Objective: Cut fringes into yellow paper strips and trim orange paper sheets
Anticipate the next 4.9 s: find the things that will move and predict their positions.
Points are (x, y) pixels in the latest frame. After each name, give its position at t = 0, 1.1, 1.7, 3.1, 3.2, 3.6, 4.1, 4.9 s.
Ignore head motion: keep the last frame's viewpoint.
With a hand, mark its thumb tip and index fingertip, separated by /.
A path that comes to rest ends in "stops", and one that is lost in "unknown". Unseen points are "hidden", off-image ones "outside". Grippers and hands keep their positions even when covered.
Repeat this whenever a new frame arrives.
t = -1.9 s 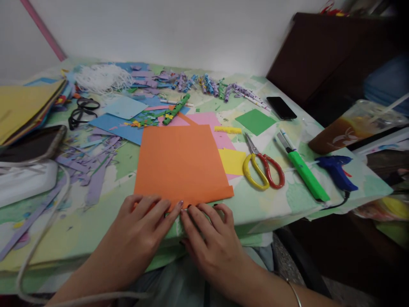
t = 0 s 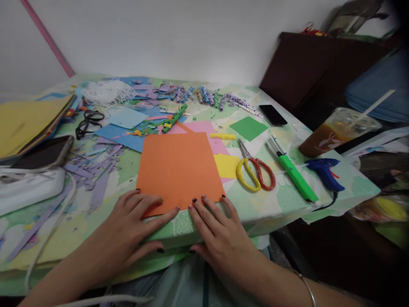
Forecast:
yellow fringed paper strip: (222, 136) (221, 134) (204, 199) (204, 199) (205, 194) (218, 151) (221, 152) (221, 152)
left hand: (159, 233)/(176, 212) (156, 238)/(172, 205) (152, 234)/(171, 209) (153, 234)/(170, 208) (154, 235)/(170, 207) (153, 218)/(160, 193) (150, 213)/(150, 212) (155, 209)/(154, 202)
right hand: (191, 242)/(190, 209) (227, 129)/(227, 127) (218, 191)/(216, 192) (219, 190)/(216, 192) (220, 184)/(218, 185) (228, 153)/(225, 149) (216, 195)/(216, 198) (215, 195)/(224, 199)

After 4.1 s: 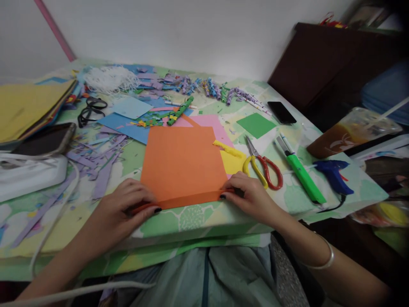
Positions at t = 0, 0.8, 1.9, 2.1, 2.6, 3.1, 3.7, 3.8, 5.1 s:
left hand: (155, 208)/(155, 207) (160, 204)/(158, 196) (176, 216)/(189, 210) (173, 218)/(188, 207) (168, 221)/(187, 206) (131, 226)/(153, 209) (158, 222)/(176, 209) (163, 222)/(179, 209) unknown
right hand: (222, 192)/(222, 195) (221, 192)/(230, 197) (201, 229)/(196, 206) (185, 250)/(188, 211) (212, 232)/(211, 201) (226, 226)/(230, 199) (181, 246)/(180, 208) (182, 245)/(181, 207) (224, 223)/(219, 197)

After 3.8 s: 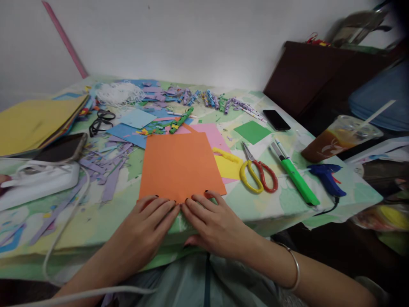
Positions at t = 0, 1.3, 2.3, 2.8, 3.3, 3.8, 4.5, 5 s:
yellow fringed paper strip: (227, 154) (227, 154) (224, 153) (228, 148) (206, 194) stops
right hand: (182, 244)/(182, 208) (221, 223)/(217, 199) (230, 155)/(231, 151) (231, 152)/(232, 153) (218, 189)/(214, 192) (218, 190)/(213, 193) (217, 190)/(212, 191) (213, 189)/(213, 191)

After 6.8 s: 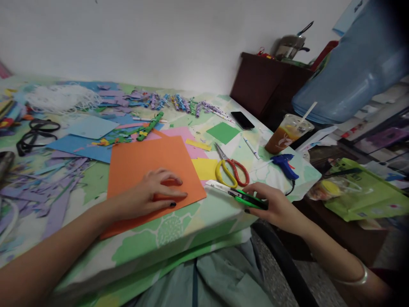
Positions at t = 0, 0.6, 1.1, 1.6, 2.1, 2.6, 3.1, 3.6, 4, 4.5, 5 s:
green utility knife: (240, 195) (234, 191) (232, 182) (233, 183) (236, 190) (236, 192) (235, 192) (235, 192) (234, 193) (232, 194) (230, 199)
red and yellow scissors: (229, 165) (229, 165) (229, 159) stops
left hand: (174, 202)/(186, 199) (170, 204)/(183, 211) (169, 204)/(182, 211) (168, 204)/(184, 209) (173, 207)/(190, 200) (174, 199)/(193, 198) (175, 199)/(193, 198) (176, 201)/(195, 197) (182, 198)/(201, 193) stops
right hand: (248, 208)/(242, 193) (244, 199)/(236, 191) (239, 194)/(236, 183) (243, 188)/(232, 180) (245, 192)/(233, 185) (246, 193)/(233, 187) (247, 193)/(233, 188) (248, 193)/(234, 186) (246, 194)/(232, 189) (244, 195)/(230, 190) (244, 200)/(229, 194)

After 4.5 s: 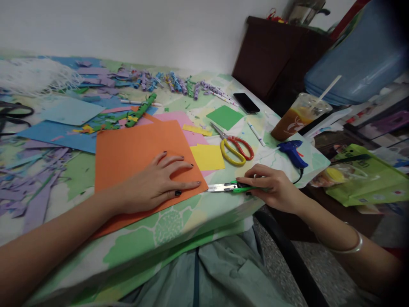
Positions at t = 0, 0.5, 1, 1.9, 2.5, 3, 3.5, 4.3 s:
green utility knife: (237, 186) (235, 192) (232, 195) (228, 195) (229, 196) (228, 198) (228, 199) (225, 202)
right hand: (250, 186)/(234, 181) (250, 192)/(233, 186) (248, 196)/(231, 189) (245, 196)/(228, 191) (245, 196)/(229, 190) (245, 199)/(230, 192) (243, 201)/(228, 192) (241, 203)/(224, 195)

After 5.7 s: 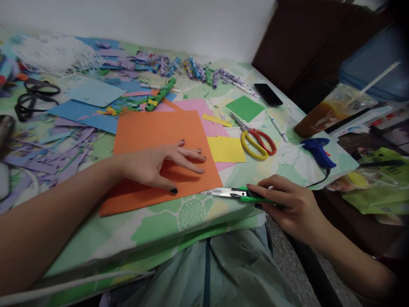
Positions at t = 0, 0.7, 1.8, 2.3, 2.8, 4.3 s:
green utility knife: (245, 195) (249, 177) (245, 174) (250, 171) (243, 171) (241, 175)
left hand: (181, 185)/(206, 175) (188, 154)/(201, 155) (187, 182)/(200, 177) (187, 182)/(202, 176) (186, 182)/(199, 183) (183, 186)/(201, 178)
right hand: (264, 197)/(247, 189) (264, 182)/(253, 169) (260, 175)/(248, 168) (265, 174)/(254, 164) (256, 172)/(243, 166) (255, 173)/(242, 168)

